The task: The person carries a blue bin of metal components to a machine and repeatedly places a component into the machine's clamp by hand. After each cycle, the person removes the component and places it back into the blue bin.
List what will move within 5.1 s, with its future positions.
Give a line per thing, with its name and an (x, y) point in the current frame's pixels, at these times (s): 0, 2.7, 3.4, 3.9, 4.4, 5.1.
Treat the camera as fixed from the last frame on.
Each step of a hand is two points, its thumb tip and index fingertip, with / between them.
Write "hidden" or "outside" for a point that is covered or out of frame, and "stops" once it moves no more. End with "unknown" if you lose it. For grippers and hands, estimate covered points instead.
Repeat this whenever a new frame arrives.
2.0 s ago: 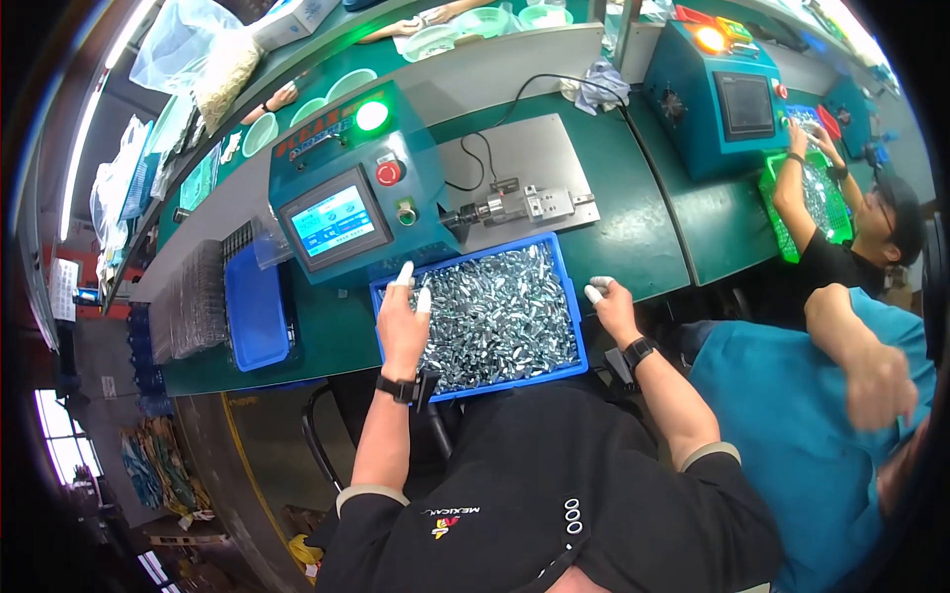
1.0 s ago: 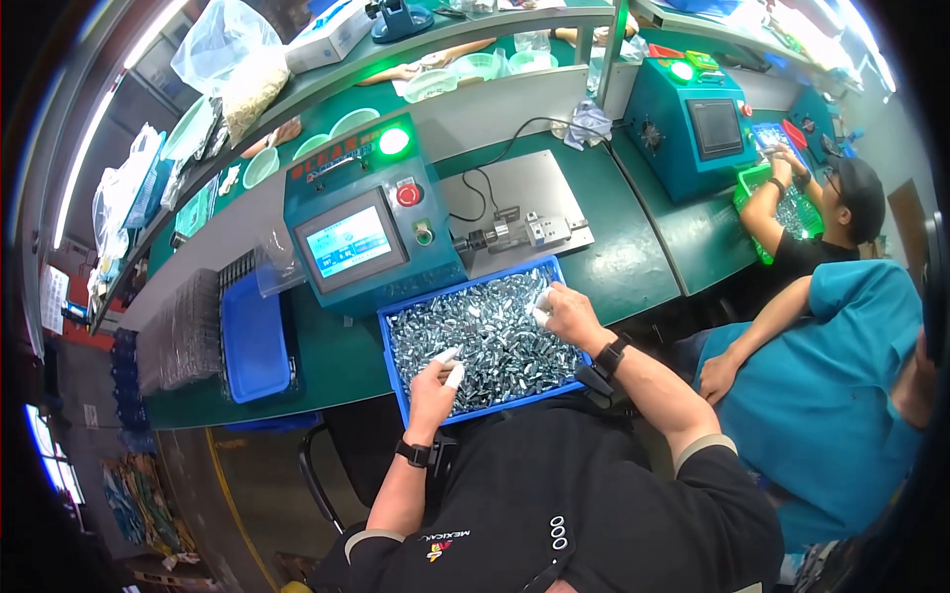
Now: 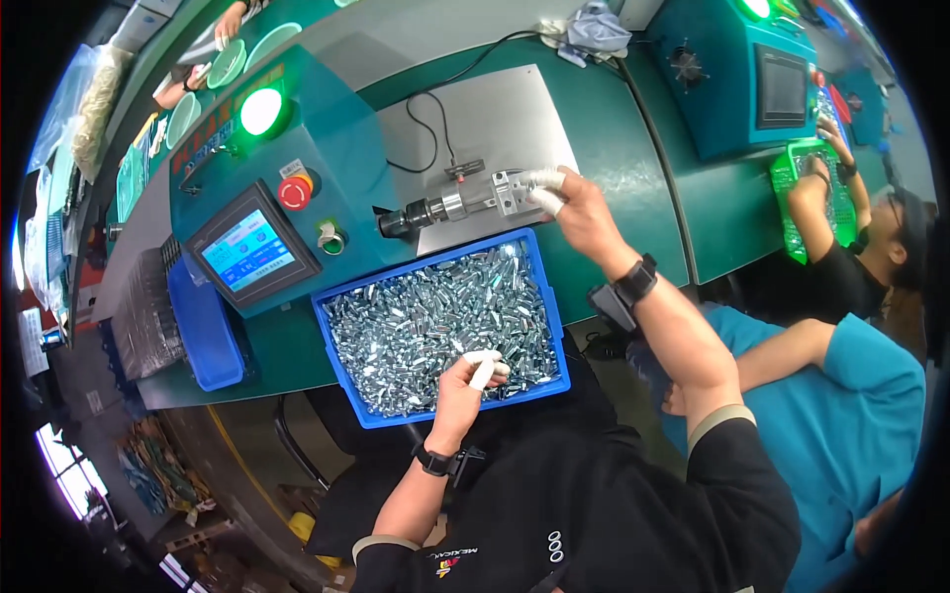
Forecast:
small silver metal component: (518, 184) (499, 192) (482, 196) (473, 199) (469, 200) (464, 201)
sliding metal clamp block: (520, 191) (514, 192) (495, 200) (485, 204) stops
right hand: (534, 191)/(523, 175) (514, 220)/(513, 184) (497, 232)/(497, 193) (487, 237)/(485, 198) unknown

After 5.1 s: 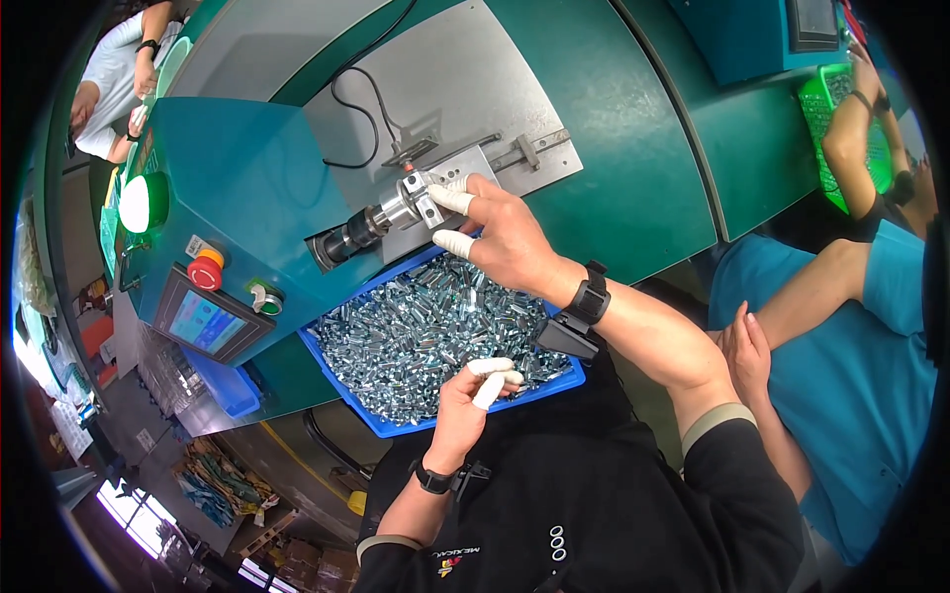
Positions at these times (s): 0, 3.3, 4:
small silver metal component: (417, 196) (420, 197) (454, 179)
sliding metal clamp block: (441, 190) (444, 190) (476, 173)
left hand: (500, 376)/(509, 362) (484, 373)/(496, 359) (440, 377)/(448, 360)
right hand: (443, 239)/(431, 194) (449, 239)/(444, 174) (473, 224)/(470, 164)

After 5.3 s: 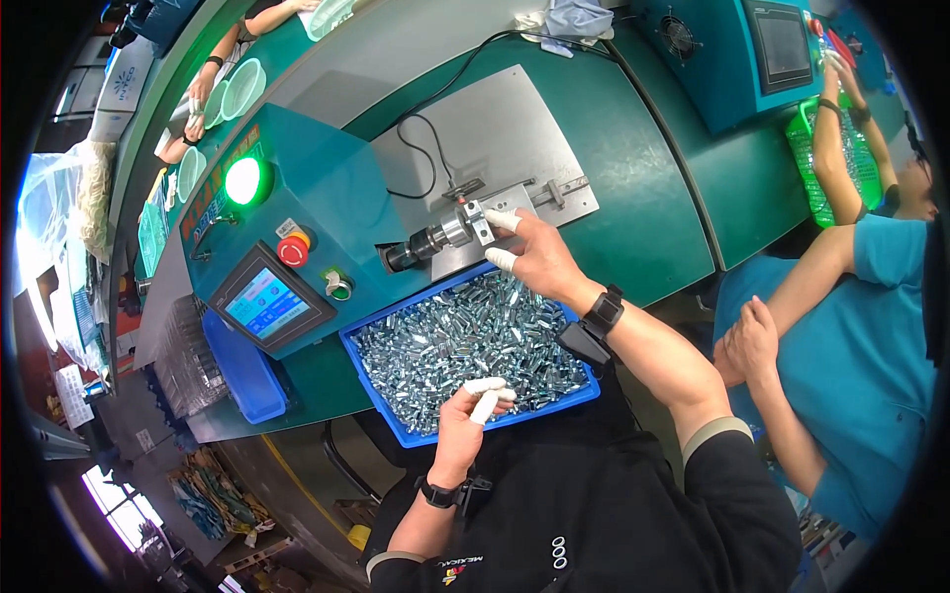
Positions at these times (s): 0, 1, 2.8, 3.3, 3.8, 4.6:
sliding metal clamp block: (491, 216) (489, 219) (490, 216) (488, 220) (491, 214) (491, 195)
right hand: (493, 254)/(485, 212) (495, 255)/(480, 218) (494, 255)/(482, 216) (497, 255)/(478, 220) (483, 250)/(489, 241) (487, 222)/(485, 199)

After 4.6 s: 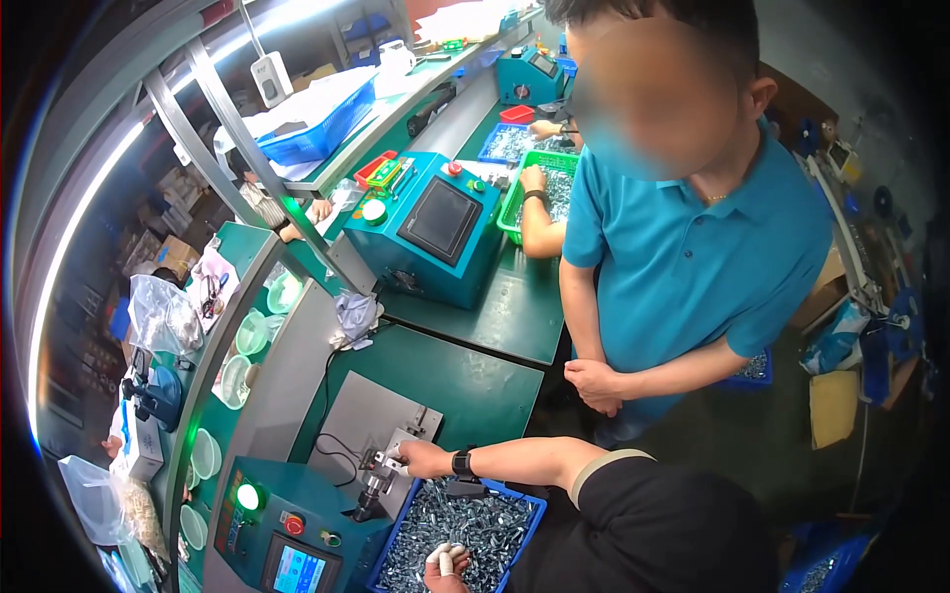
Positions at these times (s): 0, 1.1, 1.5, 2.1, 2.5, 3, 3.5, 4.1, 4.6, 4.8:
small silver metal component: hidden (387, 458) (388, 455) (384, 452) (400, 441) (452, 449) (459, 428) stops
small silver metal component: hidden hidden hidden hidden hidden hidden (446, 483) (392, 450) stops
left hand: (445, 554)/(448, 545) (464, 559)/(467, 549) (466, 562)/(468, 552) (459, 570)/(460, 560) (458, 576)/(459, 566) (466, 570)/(468, 561) (467, 572)/(467, 562) unknown
right hand: (399, 469)/(390, 458) (399, 468)/(388, 458) (393, 462)/(393, 449) (389, 456)/(394, 446) (400, 440)/(405, 427) (453, 450)/(451, 438) (452, 485)/(445, 480) (394, 448)/(392, 442) stops

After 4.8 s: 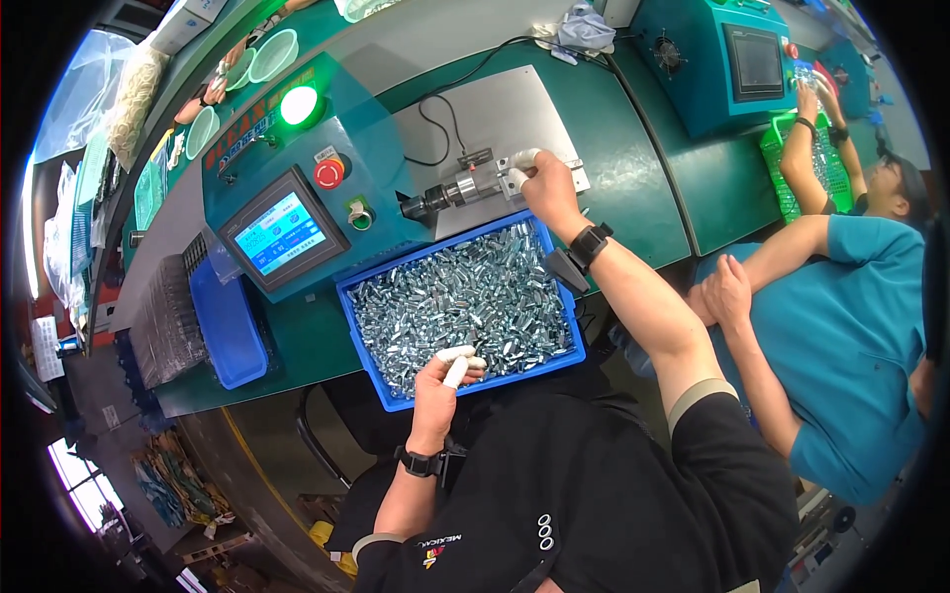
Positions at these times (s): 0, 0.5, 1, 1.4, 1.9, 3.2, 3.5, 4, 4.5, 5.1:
small silver metal component: (506, 173) (504, 179) (493, 182) (486, 182) (480, 184) (490, 175) (492, 166) (500, 167) (615, 214) (589, 211)
sliding metal clamp block: (518, 175) (519, 179) (506, 184) (498, 186) (492, 188) (503, 173) (508, 166) (511, 170) (524, 172) (524, 172)
right hand: (514, 173)/(515, 165) (511, 197)/(515, 171) (499, 211)/(499, 178) (495, 212)/(493, 180) (492, 214)/(486, 184) (487, 179)/(499, 179) (483, 175)/(502, 169) (491, 173)/(510, 168) (596, 213)/(609, 207) (578, 216)/(592, 206)

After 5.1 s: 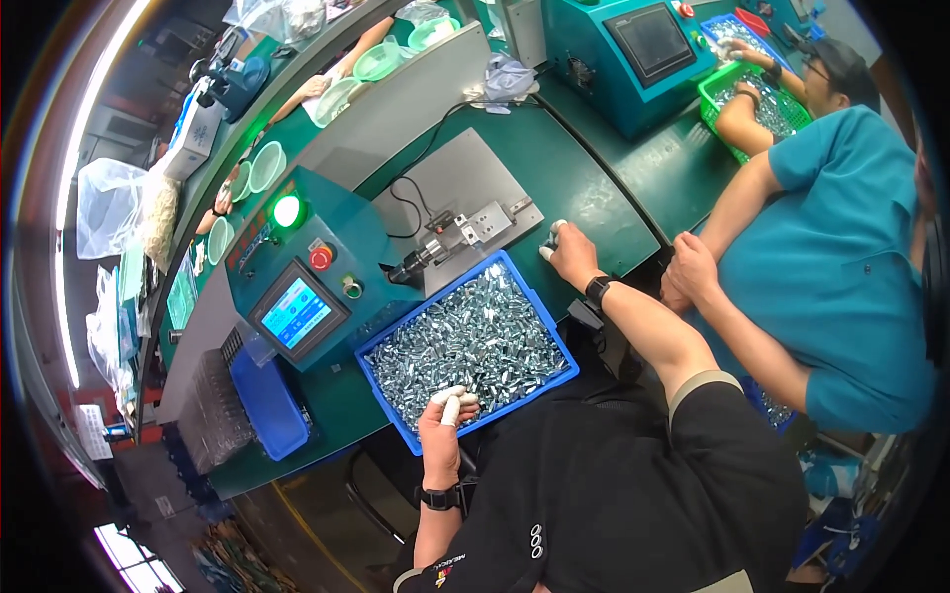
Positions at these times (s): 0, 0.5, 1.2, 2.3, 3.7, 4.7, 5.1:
small silver metal component: hidden hidden hidden (471, 220) (470, 228) (452, 244) (449, 246)
sliding metal clamp block: (481, 227) (481, 227) (481, 227) (484, 225) (486, 225) (468, 242) (464, 246)
left hand: (454, 399)/(462, 388) (459, 391)/(467, 380) (457, 393)/(466, 383) (460, 381)/(469, 372) (466, 382)/(474, 373) (483, 381)/(491, 375) (484, 381)/(493, 376)
right hand: (545, 249)/(555, 236) (547, 251)/(550, 242) (531, 279)/(535, 267) (477, 223)/(470, 215) (483, 241)/(478, 222) (468, 260)/(462, 239) (465, 261)/(458, 241)

